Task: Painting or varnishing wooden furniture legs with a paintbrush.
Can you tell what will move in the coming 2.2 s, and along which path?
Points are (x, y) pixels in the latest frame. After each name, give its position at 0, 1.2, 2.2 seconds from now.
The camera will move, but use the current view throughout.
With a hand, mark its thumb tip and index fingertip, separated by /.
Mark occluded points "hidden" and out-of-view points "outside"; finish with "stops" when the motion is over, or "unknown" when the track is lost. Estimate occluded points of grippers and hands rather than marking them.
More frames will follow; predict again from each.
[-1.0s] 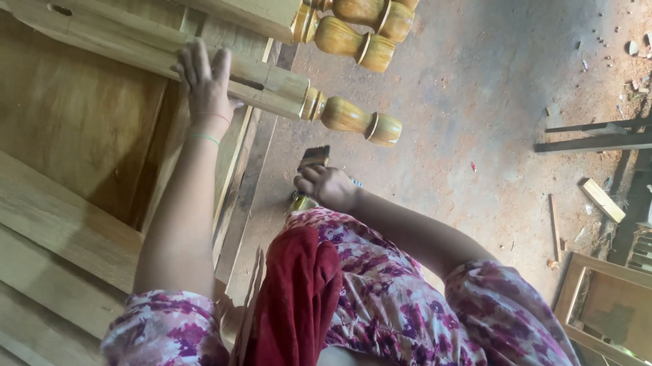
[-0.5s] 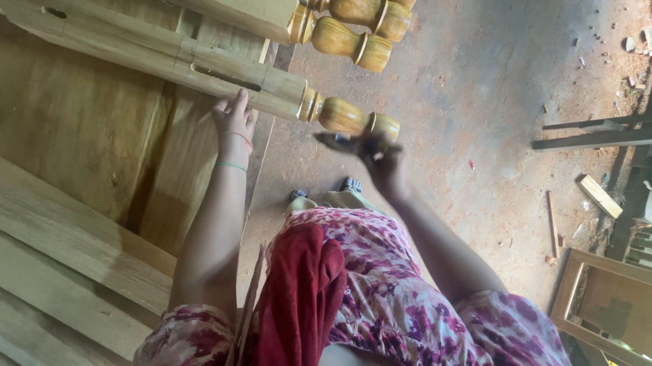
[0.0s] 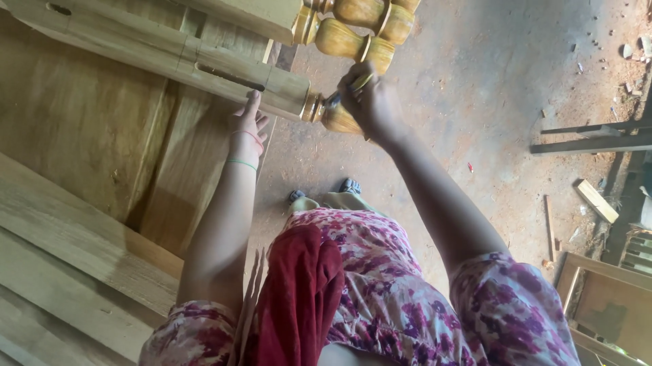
paintbrush: (348, 90) (363, 160) (374, 88)
right hand: (337, 89)/(346, 84) (364, 152)/(381, 151) (386, 62)/(399, 56)

